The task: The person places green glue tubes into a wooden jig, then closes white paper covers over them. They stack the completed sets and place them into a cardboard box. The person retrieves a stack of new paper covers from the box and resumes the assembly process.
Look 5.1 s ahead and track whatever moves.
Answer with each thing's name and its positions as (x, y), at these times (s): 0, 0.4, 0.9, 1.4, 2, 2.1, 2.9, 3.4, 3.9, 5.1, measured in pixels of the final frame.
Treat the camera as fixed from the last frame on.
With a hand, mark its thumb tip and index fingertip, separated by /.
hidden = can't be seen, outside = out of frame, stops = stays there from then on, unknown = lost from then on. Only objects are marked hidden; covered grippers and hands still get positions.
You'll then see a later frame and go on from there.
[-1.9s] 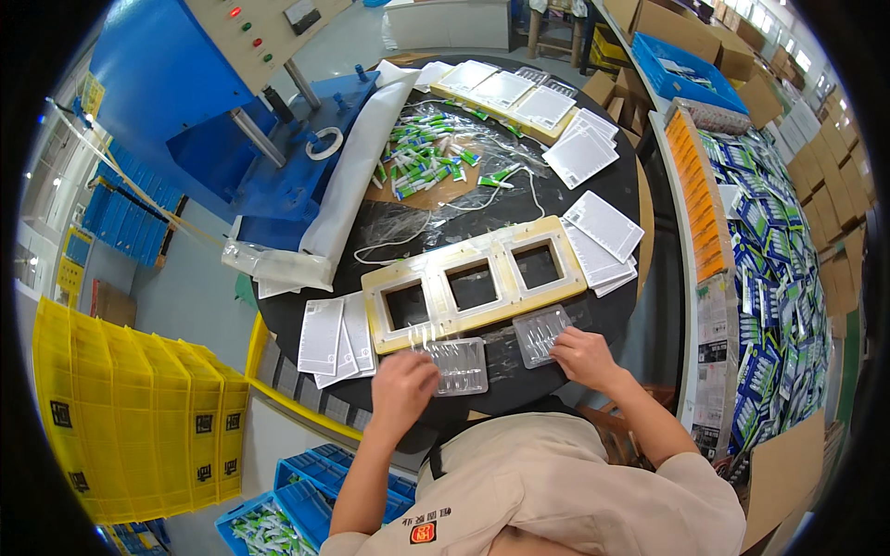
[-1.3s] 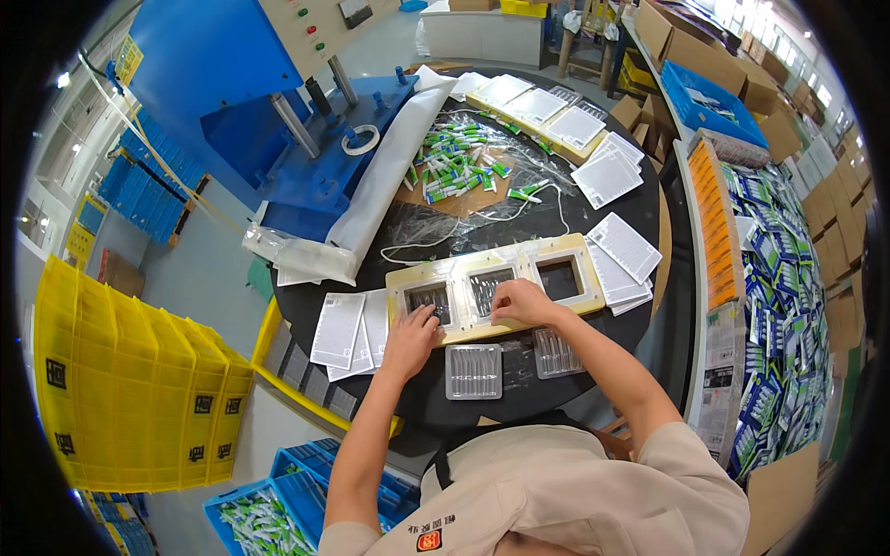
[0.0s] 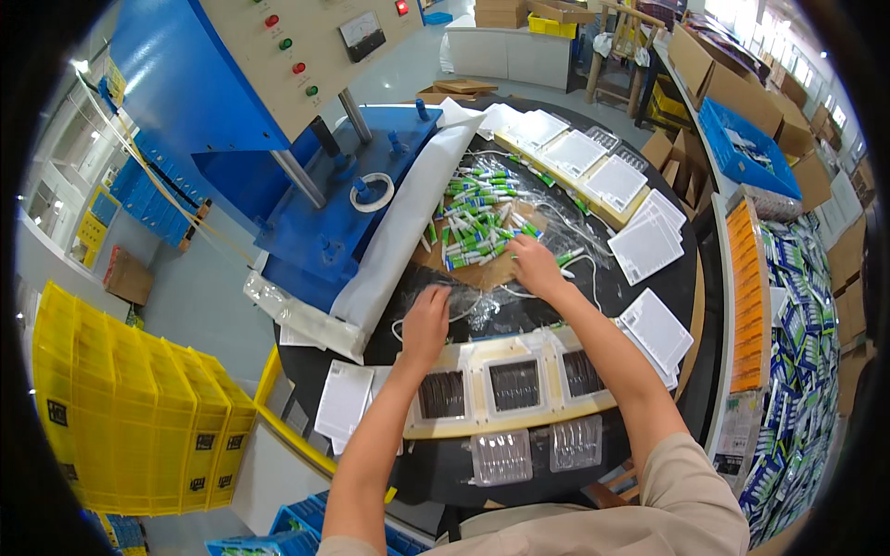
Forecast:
green glue tube: hidden (454, 257) (415, 403) (416, 389) stops
green glue tube: (512, 236) (473, 317) (430, 378) (437, 383) (430, 389) stops
green glue tube: hidden hidden hidden hidden hidden hidden (418, 306) (441, 390) stops
green glue tube: hidden hidden hidden hidden hidden hidden (500, 293) (486, 360) (451, 381) (448, 389)
left hand: (448, 306)/(449, 294) (461, 281)/(461, 271) (418, 418)/(414, 403) (420, 416)/(421, 398) (444, 425)/(435, 401) (441, 414)/(433, 392) (419, 313)/(420, 302) (450, 412)/(449, 399) (449, 417)/(446, 399) (466, 421)/(458, 399)
right hand: (516, 264)/(508, 255) (492, 338)/(484, 328) (455, 407)/(440, 394) (459, 408)/(444, 397) (461, 384)/(449, 371) (486, 322)/(475, 309) (497, 300)/(509, 279) (499, 372)/(491, 354) (456, 413)/(453, 392) (486, 412)/(475, 400)

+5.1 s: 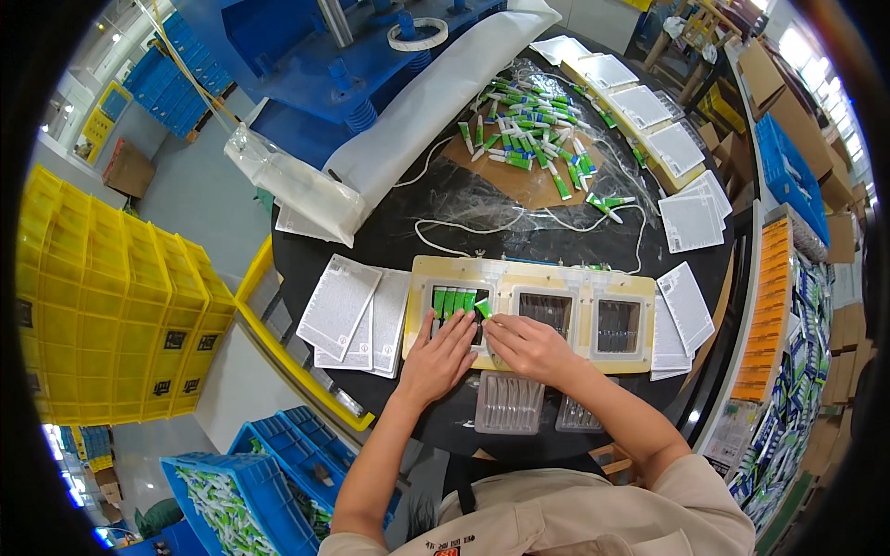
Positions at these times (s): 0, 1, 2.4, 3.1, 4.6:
green glue tube: hidden (565, 183) (527, 311) stops
green glue tube: hidden (602, 223) (538, 312) stops
green glue tube: hidden hidden (590, 308) (548, 307) (553, 311)
left hand: (474, 354)/(472, 326) (545, 189)/(557, 183) (530, 362)/(530, 326) (524, 365)/(530, 325) (552, 340)/(561, 319)
right hand: (504, 347)/(494, 331) (611, 243)/(612, 232) (587, 331)/(592, 314) (548, 340)/(546, 319) (610, 328)/(613, 315)

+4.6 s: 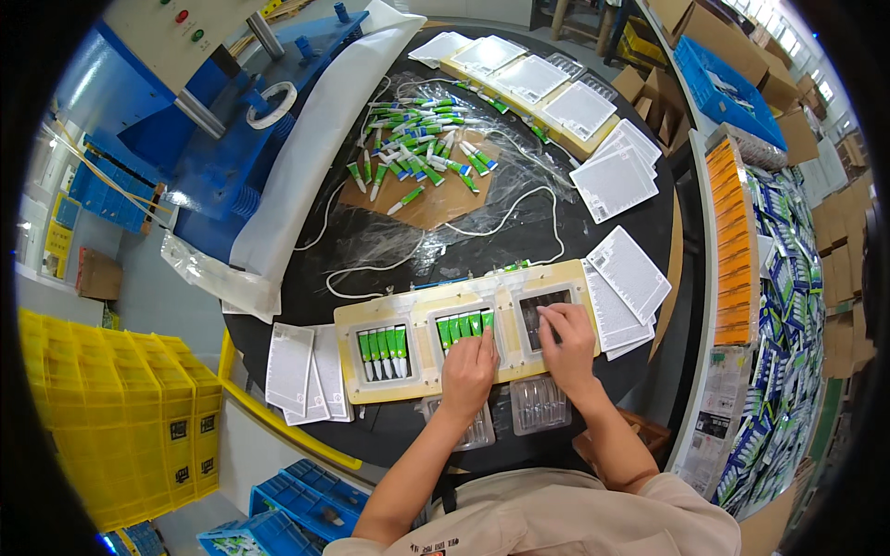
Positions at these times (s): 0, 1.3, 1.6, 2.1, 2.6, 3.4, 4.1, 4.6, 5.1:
green glue tube: hidden (551, 316) (528, 315) stops
green glue tube: (406, 200) (485, 311) (485, 335) (536, 309) stops
green glue tube: hidden hidden hidden hidden (446, 168) (547, 316) (547, 308) stops
green glue tube: hidden hidden hidden hidden (429, 176) (517, 317) (558, 307) (555, 313) (557, 314)
left hand: (489, 348)/(489, 327) (480, 320)/(472, 310) (477, 344)/(472, 330) (544, 343)/(544, 324) (428, 207)/(430, 186) (517, 324)/(513, 309) (573, 348)/(560, 320) (549, 360)/(538, 326) (555, 364)/(549, 326)
right hand: (544, 323)/(542, 310) (547, 325)/(549, 310) (517, 333)/(524, 316) (576, 214)/(572, 206) (453, 174)/(461, 171) (539, 341)/(544, 315) (601, 297)/(597, 283) (553, 321)/(553, 304) (486, 188)/(501, 189)

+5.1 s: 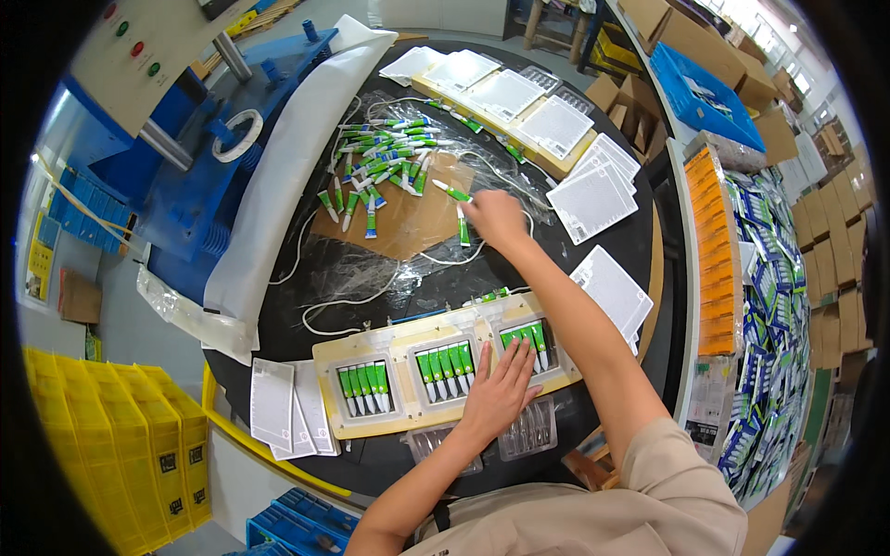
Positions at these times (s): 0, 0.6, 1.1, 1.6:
green glue tube: (463, 228) (576, 332) (553, 336) (550, 337)
right hand: (461, 212)/(476, 212) (580, 342)/(582, 333) (555, 355)/(556, 342) (548, 369)/(549, 348)

